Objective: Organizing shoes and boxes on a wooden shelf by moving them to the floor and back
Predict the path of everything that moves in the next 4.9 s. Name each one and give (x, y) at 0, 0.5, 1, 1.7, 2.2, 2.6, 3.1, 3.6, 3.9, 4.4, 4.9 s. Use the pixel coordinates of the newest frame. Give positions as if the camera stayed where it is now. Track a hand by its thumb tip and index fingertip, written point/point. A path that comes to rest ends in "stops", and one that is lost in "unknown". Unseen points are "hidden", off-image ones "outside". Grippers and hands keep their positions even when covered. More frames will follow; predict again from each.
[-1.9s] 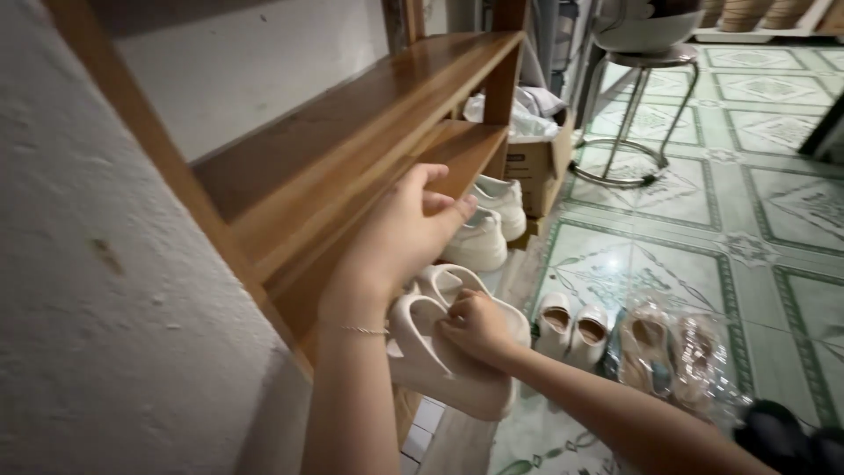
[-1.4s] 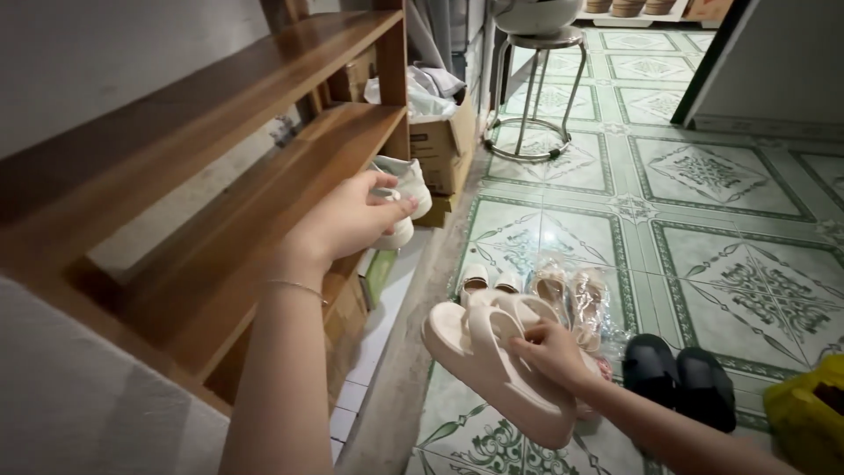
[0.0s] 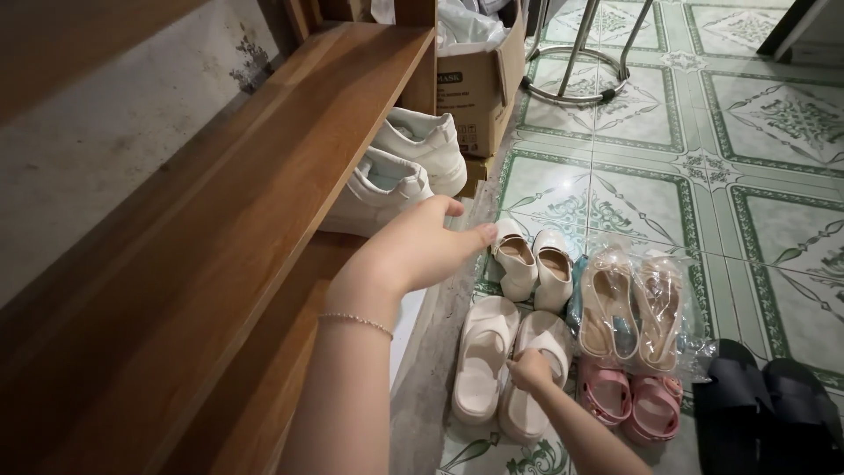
pair of white sneakers: (396, 172) (396, 172) (412, 178) (420, 205) (663, 383) outside (801, 288) (788, 321) stops
left hand: (495, 227)/(458, 209) (483, 228)/(435, 229) (354, 152)/(365, 143) (344, 177)/(355, 169) (620, 211)/(605, 185) (676, 308)/(653, 296) (675, 330)/(659, 318) (760, 333)/(735, 308) (797, 386)/(785, 348) (693, 371)/(691, 334) (657, 365)/(660, 329)
right hand: (507, 361)/(509, 374) (500, 240)/(491, 236) (440, 206)/(402, 170) (416, 251)/(438, 216) (664, 390)/(675, 354) outside (834, 303)/(820, 296) outside outside outside outside

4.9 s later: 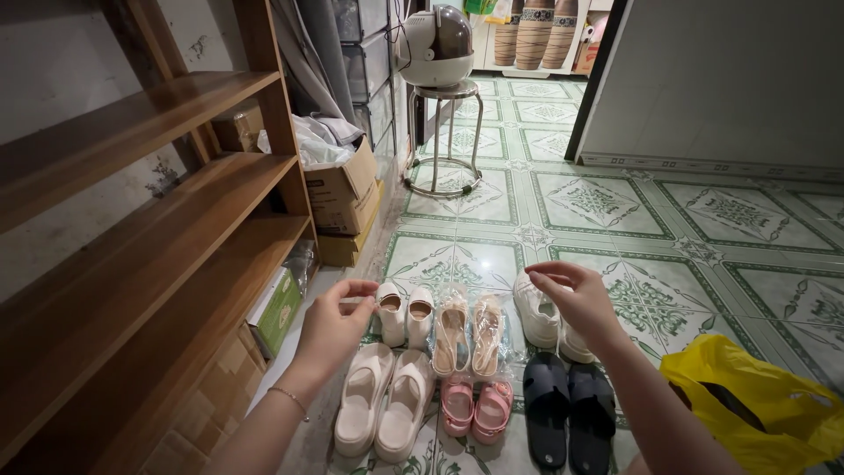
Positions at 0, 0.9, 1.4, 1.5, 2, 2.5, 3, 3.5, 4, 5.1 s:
left hand: (370, 305)/(377, 290) (356, 315)/(366, 300) (357, 315)/(367, 301) (354, 314)/(366, 301) (351, 314)/(360, 302) (351, 316)/(361, 304) (353, 316)/(364, 307) (355, 314)/(366, 305) (352, 315)/(363, 306) (344, 315)/(354, 312)
right hand: (526, 280)/(525, 269) (506, 281)/(505, 272) (503, 283)/(502, 274) (503, 283)/(502, 274) (500, 283)/(501, 274) (502, 282)/(502, 272) (505, 282)/(505, 273) (503, 282)/(504, 274) (501, 284)/(500, 275) (490, 285)/(486, 279)

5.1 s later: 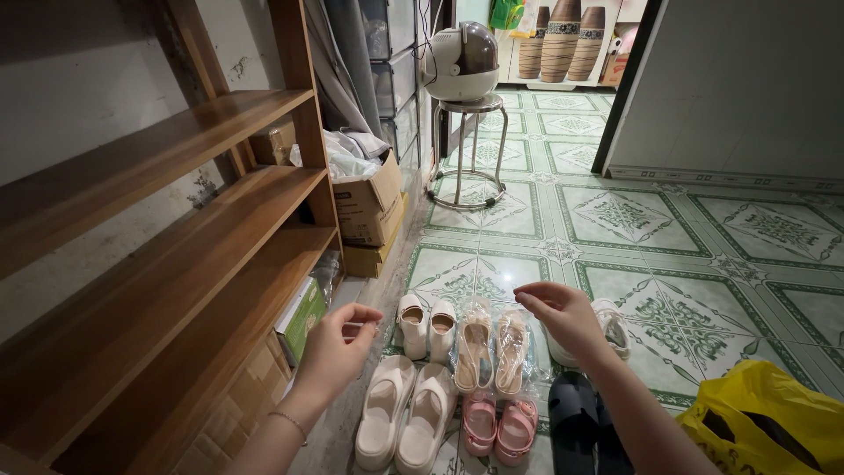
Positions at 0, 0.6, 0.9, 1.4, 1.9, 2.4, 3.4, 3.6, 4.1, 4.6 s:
left hand: (373, 325)/(383, 323) (367, 328)/(377, 326) (359, 331)/(368, 331) (340, 339)/(351, 337) (330, 342)/(340, 342) (344, 337)/(353, 334) (417, 318)/(427, 318) (428, 321)/(437, 320) stops
right hand: (518, 299)/(514, 293) (508, 297)/(503, 292) (502, 298)/(499, 292) (491, 299)/(488, 293) (483, 297)/(481, 292) (488, 297)/(486, 292) (568, 306)/(562, 301) (575, 305)/(571, 300) (578, 305)/(572, 298) (569, 303)/(564, 299)

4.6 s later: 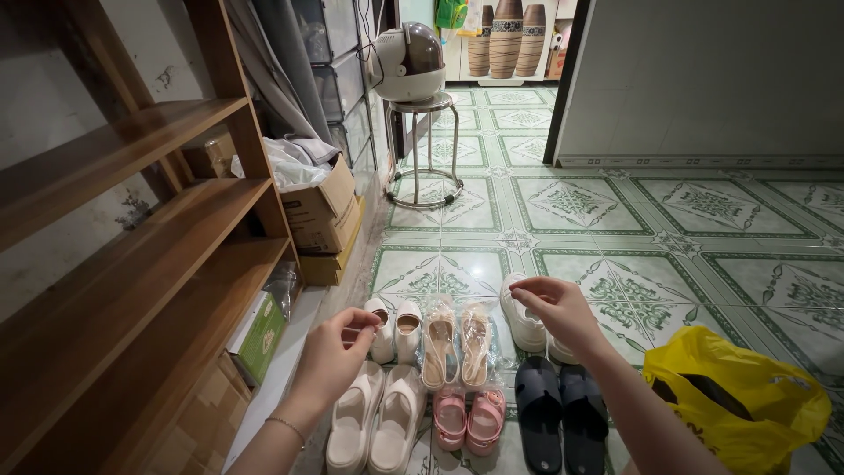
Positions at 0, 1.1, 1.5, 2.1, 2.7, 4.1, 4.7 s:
pair of cream platform flip-flops: (376, 418) (376, 418) (376, 418) (376, 418) (376, 418) (345, 367) (168, 425)
left hand: (372, 327)/(382, 327) (364, 331)/(370, 329) (360, 334)/(368, 330) (299, 375)/(299, 351) (286, 372)/(295, 359) (233, 368)/(228, 348) (206, 342)/(191, 312)
right hand: (513, 292)/(508, 289) (504, 293)/(499, 289) (498, 297)/(494, 294) (446, 335)/(445, 325) (374, 414)/(372, 406) (334, 353)/(335, 350) (250, 366)/(247, 358)

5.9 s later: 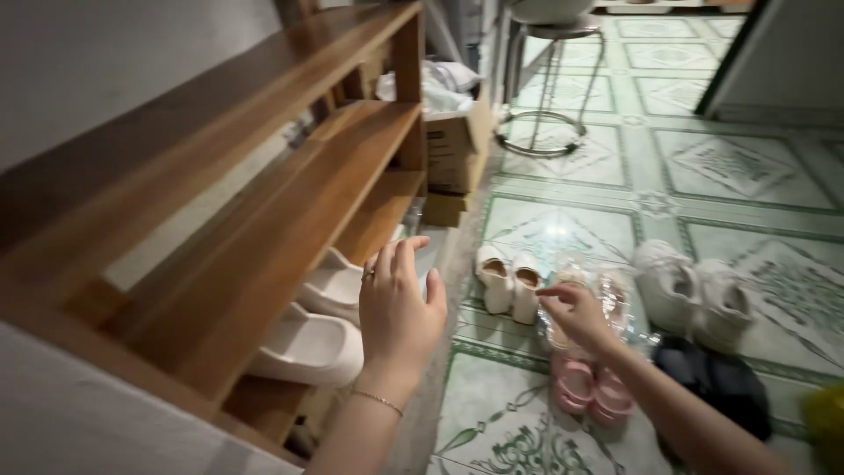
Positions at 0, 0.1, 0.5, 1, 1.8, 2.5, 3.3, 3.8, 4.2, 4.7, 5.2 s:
pair of white sneakers: (694, 296) (694, 296) (694, 296) (694, 296) (694, 296) (694, 296) (687, 295) (702, 286) (694, 247) (550, 246) (434, 220)
left hand: (430, 277)/(423, 246) (460, 278)/(457, 246) (529, 276)/(531, 249) (550, 290)/(556, 266) (582, 204)/(579, 185) (573, 246)/(576, 237) (571, 235)/(572, 228) (545, 230)/(541, 210) (522, 218)/(491, 182) (449, 239)/(412, 197) (353, 224)/(313, 191)
right hand: (535, 299)/(533, 291) (586, 297)/(583, 288) (725, 318)/(724, 312) (762, 318)/(761, 311) (776, 286)/(769, 288) (678, 329)/(691, 292) (687, 312)/(683, 310) (710, 291)/(707, 290) (720, 254)/(707, 250) (598, 247)/(589, 249) (466, 219)/(458, 222)

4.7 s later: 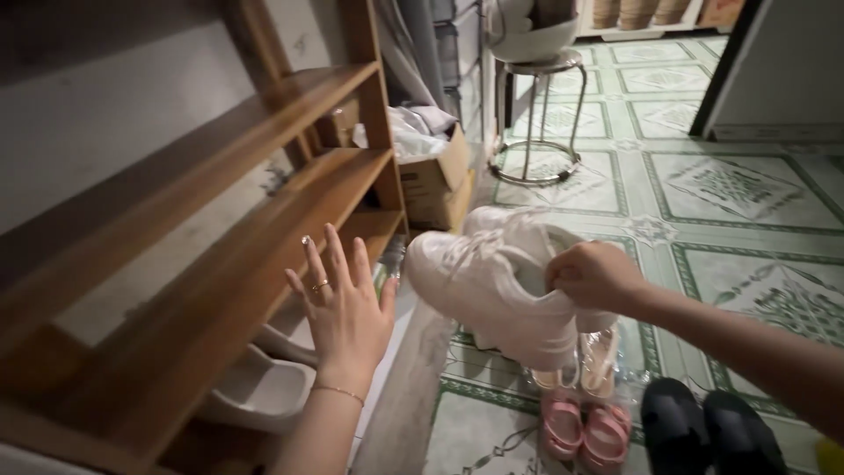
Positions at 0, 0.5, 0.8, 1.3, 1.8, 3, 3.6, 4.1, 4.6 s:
pair of white sneakers: (508, 284) (398, 259) (374, 268) (370, 255) (366, 248) stops
beige slingback shoes in clear plastic: (583, 363) (583, 363) (583, 363) (583, 363) (583, 363) (583, 363) (577, 342) (580, 336) (530, 239)
left hand: (393, 283)/(356, 243) (307, 270)/(267, 239) (303, 273)/(261, 248) (314, 252)/(274, 227) (333, 248)/(296, 222) (496, 339)/(475, 304) (479, 342)/(463, 312) (476, 334)/(461, 305) (462, 287)/(450, 303)
right hand: (553, 285)/(545, 286) (427, 258)/(421, 261) (380, 266)/(378, 267) (371, 241)/(363, 245) (364, 227)/(371, 225) (610, 364)/(621, 391) (602, 367)/(590, 377) (606, 362)/(598, 362) (587, 269)/(568, 270)

